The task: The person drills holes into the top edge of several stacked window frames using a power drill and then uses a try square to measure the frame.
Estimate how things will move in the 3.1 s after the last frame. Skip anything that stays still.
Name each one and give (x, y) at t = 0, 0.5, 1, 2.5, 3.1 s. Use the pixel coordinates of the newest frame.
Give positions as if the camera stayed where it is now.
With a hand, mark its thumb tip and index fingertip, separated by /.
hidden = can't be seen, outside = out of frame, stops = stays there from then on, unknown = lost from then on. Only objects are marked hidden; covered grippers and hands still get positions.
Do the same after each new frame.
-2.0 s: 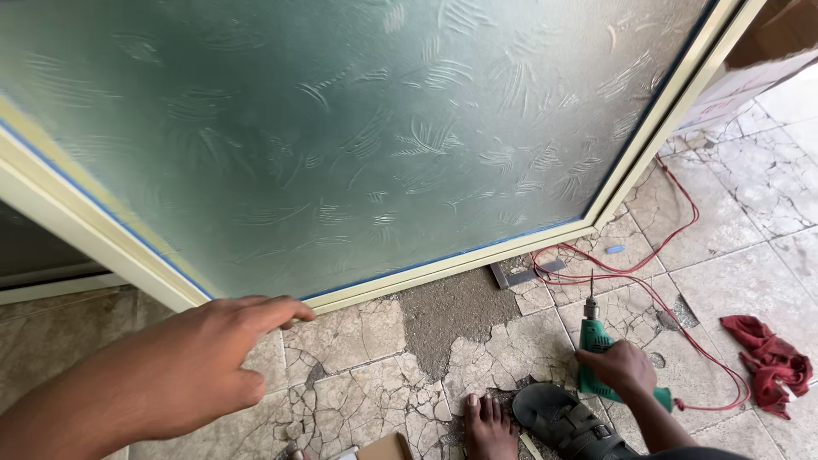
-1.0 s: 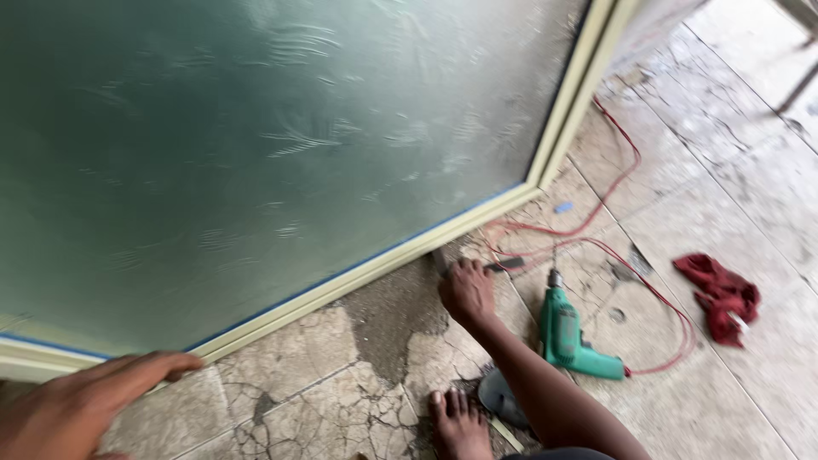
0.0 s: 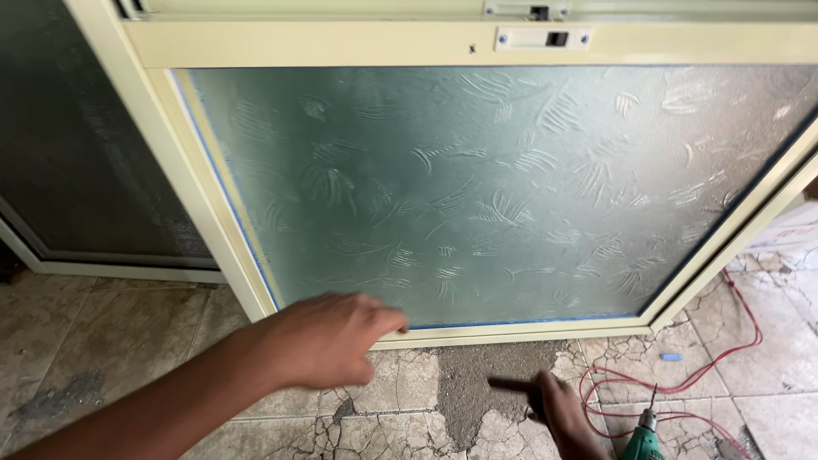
dark metal try square: (524, 390) (488, 69) (424, 66) (472, 69) (471, 68)
left hand: (355, 362)/(389, 333) (438, 13)/outside (378, 9)/outside (431, 53)/outside (427, 48)/outside
right hand: (535, 370)/(528, 393) outside/(483, 13) (471, 34)/outside (605, 43)/(616, 19) (604, 45)/(616, 16)

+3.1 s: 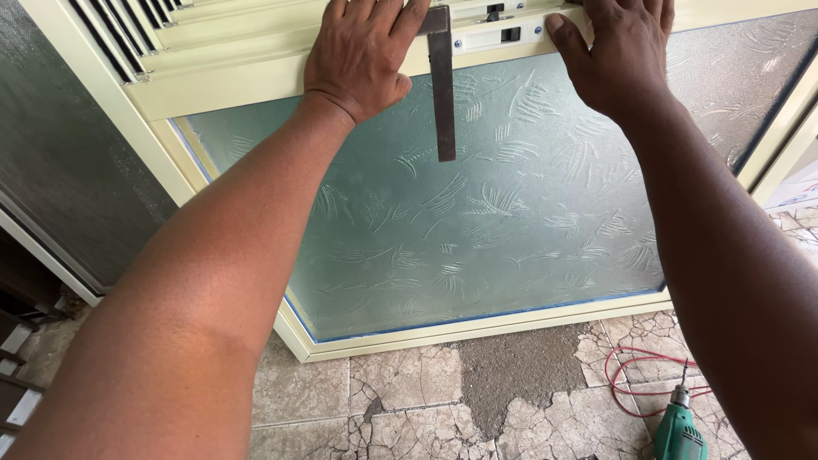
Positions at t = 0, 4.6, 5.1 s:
dark metal try square: (441, 70) (471, 25) (473, 24)
left hand: (392, 60)/outside (424, 19)/(409, 23) (431, 9)/(412, 19)

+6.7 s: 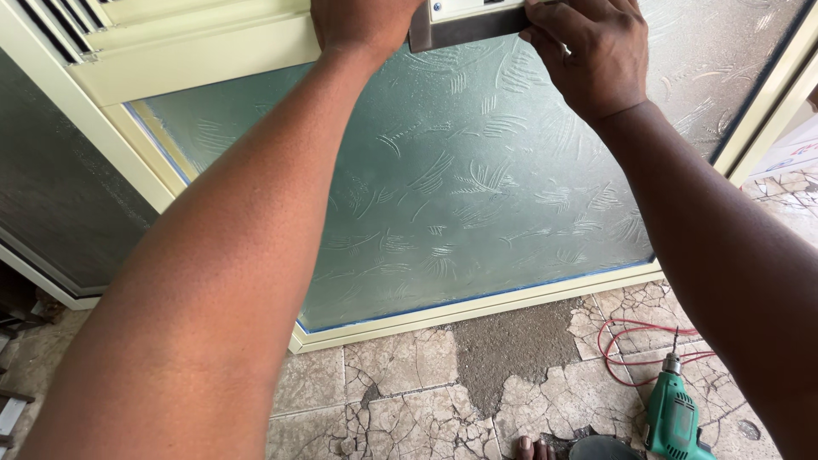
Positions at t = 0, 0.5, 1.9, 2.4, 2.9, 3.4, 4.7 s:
dark metal try square: (465, 28) (469, 41) (474, 34) (373, 62) (353, 59) hidden (423, 24)
right hand: (532, 36)/(536, 23) (534, 47)/(548, 40) (541, 45)/(555, 7) (448, 66)/(449, 41) (414, 49)/(417, 24) outside outside

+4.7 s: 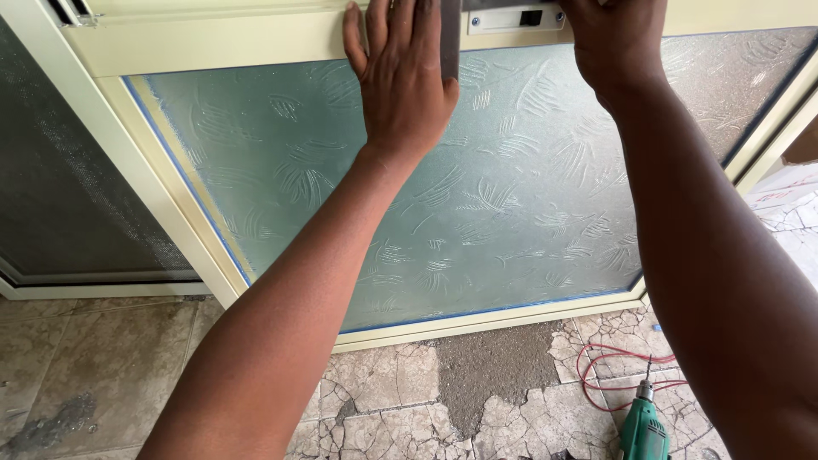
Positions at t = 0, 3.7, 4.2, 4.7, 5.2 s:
dark metal try square: (451, 32) outside stops
left hand: (441, 65)/outside (405, 32)/outside (400, 43)/outside (397, 55)/outside (405, 61)/outside

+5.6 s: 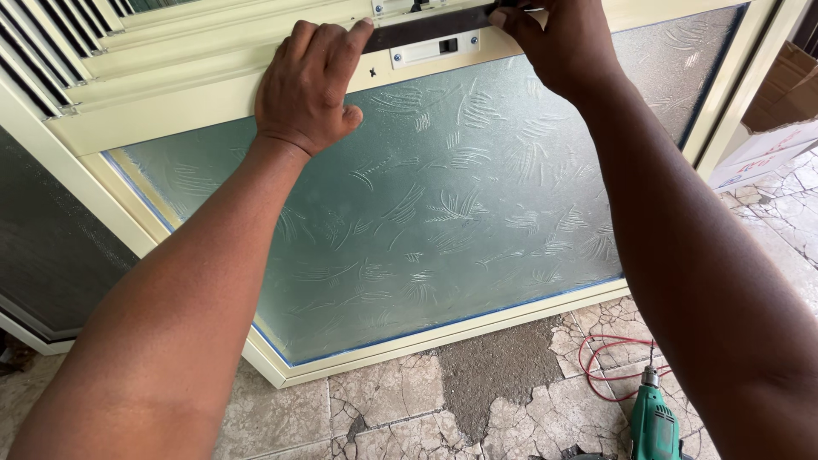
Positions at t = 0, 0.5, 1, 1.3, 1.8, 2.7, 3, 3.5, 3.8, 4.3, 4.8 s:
dark metal try square: (445, 23) (488, 23) (475, 34) (467, 32) (463, 34) (458, 34) (460, 35) (459, 36) (476, 30) (455, 25) (468, 31)
left hand: (346, 101)/(365, 25) (344, 99)/(371, 47) (346, 82)/(363, 59) (358, 49)/(360, 49) (356, 52)/(355, 53) (355, 50)/(356, 48) (354, 49)/(358, 48) (357, 48)/(359, 48) (351, 49)/(357, 54) (332, 45)/(334, 50) (350, 43)/(355, 52)
right hand: (501, 18)/(506, 10) (499, 38)/(506, 17) (504, 40)/(510, 25) (503, 40)/(508, 25) (501, 41)/(505, 27) (499, 43)/(499, 23) (498, 43)/(498, 23) (497, 43)/(501, 24) (503, 53)/(514, 14) (487, 37)/(492, 5) (508, 40)/(503, 12)

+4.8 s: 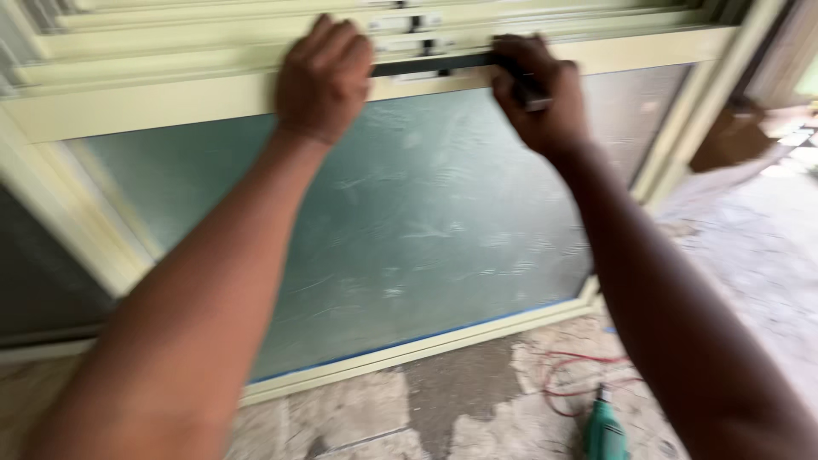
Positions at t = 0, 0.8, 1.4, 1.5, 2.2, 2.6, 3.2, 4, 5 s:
left hand: (346, 56)/(351, 66) (332, 68)/(337, 71) (348, 66)/(354, 65) (349, 66)/(353, 65) (350, 64)/(354, 62) (356, 70)/(359, 63) (354, 68)/(361, 60) (358, 61)/(361, 53) (367, 84)/(367, 64)
right hand: (499, 73)/(496, 47) (501, 75)/(504, 43) (488, 75)/(485, 52) (489, 75)/(486, 51) (489, 78)/(488, 51) (491, 79)/(492, 53) (488, 79)/(487, 55) (480, 73)/(483, 55) (489, 80)/(491, 55)

